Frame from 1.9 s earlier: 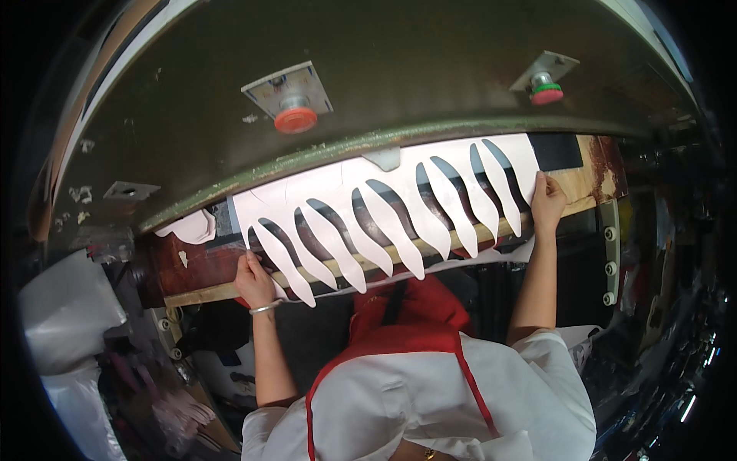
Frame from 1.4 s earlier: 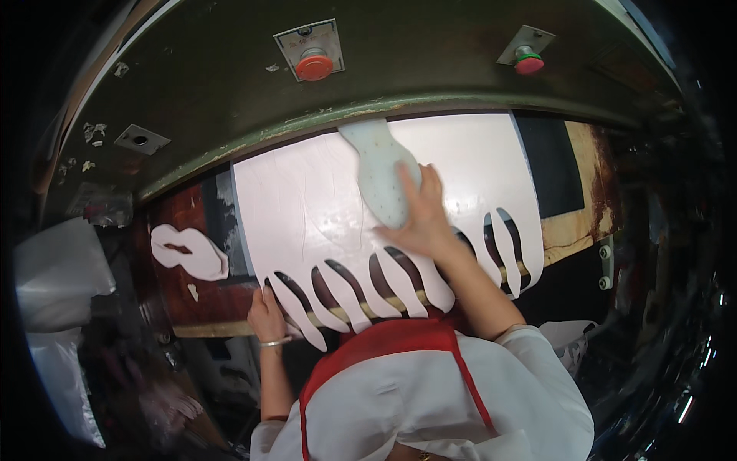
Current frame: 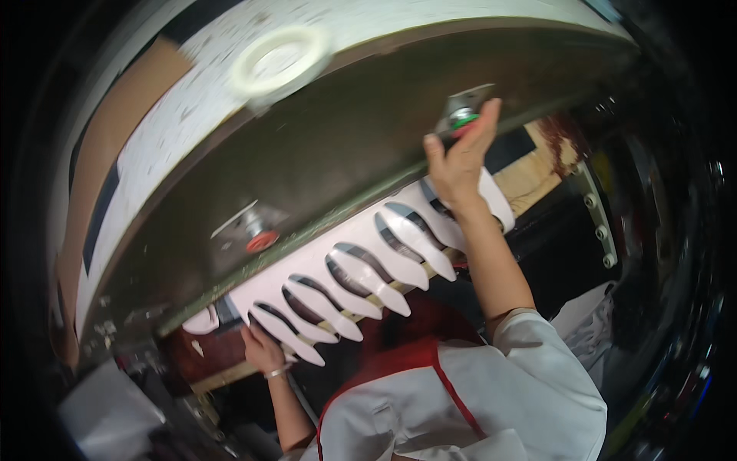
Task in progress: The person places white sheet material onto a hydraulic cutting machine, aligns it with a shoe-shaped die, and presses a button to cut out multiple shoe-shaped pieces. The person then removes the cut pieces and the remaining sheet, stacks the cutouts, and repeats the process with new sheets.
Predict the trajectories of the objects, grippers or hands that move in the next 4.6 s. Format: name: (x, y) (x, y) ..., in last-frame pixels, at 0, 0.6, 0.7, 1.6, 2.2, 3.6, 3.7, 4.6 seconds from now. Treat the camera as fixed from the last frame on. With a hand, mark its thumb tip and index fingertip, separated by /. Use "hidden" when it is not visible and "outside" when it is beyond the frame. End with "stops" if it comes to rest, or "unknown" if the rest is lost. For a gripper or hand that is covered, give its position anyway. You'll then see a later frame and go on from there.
large white sheet: (351, 236) (373, 221) (383, 241) (373, 281) (367, 315) (301, 189) (303, 186) (298, 74)
shoe-shaped cutting die: hidden (407, 221) (407, 221) (477, 237) (471, 249) (395, 104) (391, 107) (439, 20)
sliding wooden cutting table with mat: (363, 254) (361, 197) (363, 205) (368, 271) (376, 322) (314, 204) (313, 200) (322, 153)
left hand: (255, 330)/(254, 329) (275, 309)/(265, 306) (280, 318)/(269, 315) (304, 403)/(302, 398) (276, 389)/(276, 391) (247, 255)/(249, 262) (245, 259)/(249, 265) (327, 55)/(321, 68)
right hand: (422, 141)/(478, 105) (483, 204)/(482, 204) (488, 232)/(494, 226) (484, 285)/(508, 241) (471, 186)/(537, 142) (418, 140)/(432, 109) (412, 139)/(424, 109) (432, 70)/(440, 53)

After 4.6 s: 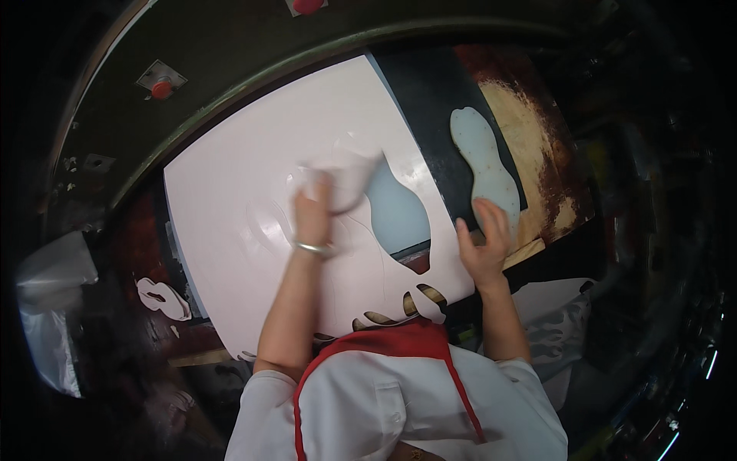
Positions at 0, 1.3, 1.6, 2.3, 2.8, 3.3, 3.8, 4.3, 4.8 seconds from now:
large white sheet: (299, 202) (293, 231) (294, 241) (267, 269) (257, 287) (258, 289) (258, 289) (292, 297) (312, 320)
shoe-shaped cutting die: (486, 167) (480, 253) (480, 253) (480, 253) (480, 253) (480, 253) (480, 253) (542, 236) (466, 293)
bunch of white shoe-shaped cutouts: (340, 182) (281, 262) (150, 254) (93, 320) (244, 345) (120, 383) (167, 355) (179, 373) (179, 373)
left hand: (333, 178)/(328, 184) (295, 292)/(301, 273) (192, 298)/(185, 271) (106, 360)/(108, 319) (261, 382)/(264, 367) (117, 405)/(106, 385) (220, 375)/(185, 352) (241, 314)/(218, 292) (266, 358)/(240, 339)
right hand: (460, 223)/(475, 202) (351, 290)/(356, 316) (319, 345)/(332, 346) (295, 385)/(301, 380) (282, 395)/(286, 398) (327, 383)/(324, 374) (383, 345)/(383, 340) (536, 281)/(561, 257) (469, 351)/(505, 314)

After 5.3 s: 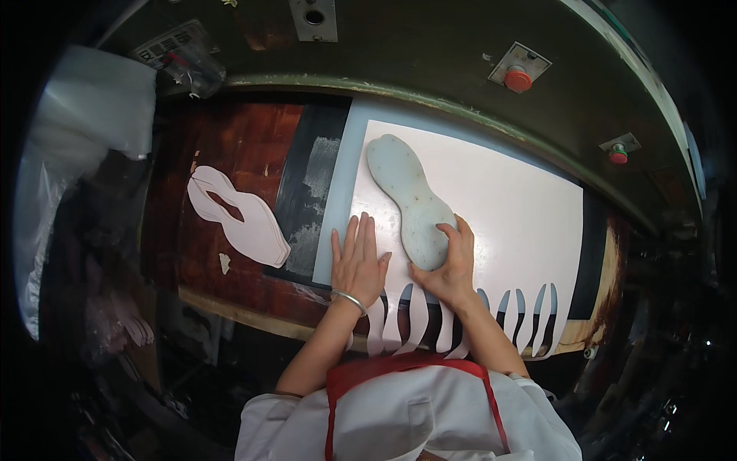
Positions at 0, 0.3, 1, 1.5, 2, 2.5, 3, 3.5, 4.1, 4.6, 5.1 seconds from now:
large white sheet: (466, 245) (462, 259) (454, 245) (446, 118) (450, 92) (446, 96) (456, 80) (463, 57) (467, 71) (456, 80) (466, 89)
shoe-shaped cutting die: (412, 199) (412, 219) (431, 230) (431, 230) (405, 75) (444, 68) (462, 47) (454, 46) (445, 46) (487, 61) (496, 64)
sliding wooden cutting table with mat: (420, 230) (437, 274) (453, 263) (410, 113) (436, 88) (439, 89) (458, 73) (468, 51) (467, 68) (456, 81) (471, 88)
right hand: (417, 262)/(440, 222) (444, 260)/(478, 218) (573, 231)/(606, 227) (548, 154)/(552, 156) (422, 92)/(428, 62) (464, 99)/(469, 68) (510, 16)/(536, 18) (540, 57)/(546, 60) (464, 65)/(470, 34) (505, 84)/(521, 64) (515, 56)/(532, 32)

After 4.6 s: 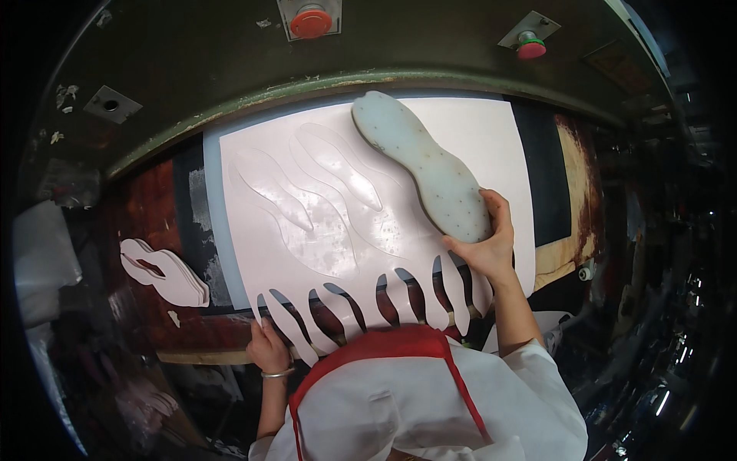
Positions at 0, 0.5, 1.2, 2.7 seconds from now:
large white sheet: (374, 207) (387, 229) (400, 191) (379, 281)
shoe-shaped cutting die: (424, 165) (438, 171) (445, 155) (475, 204)
sliding wooden cutting table with mat: (368, 225) (387, 247) (412, 216) (386, 295)
left hand: (264, 319)/(267, 326) (260, 324)/(264, 334) (240, 291)/(250, 305) (270, 403)/(272, 399)
right hand: (445, 238)/(478, 191) (468, 178)/(508, 119) (529, 143)/(539, 136) (512, 274)/(543, 215)

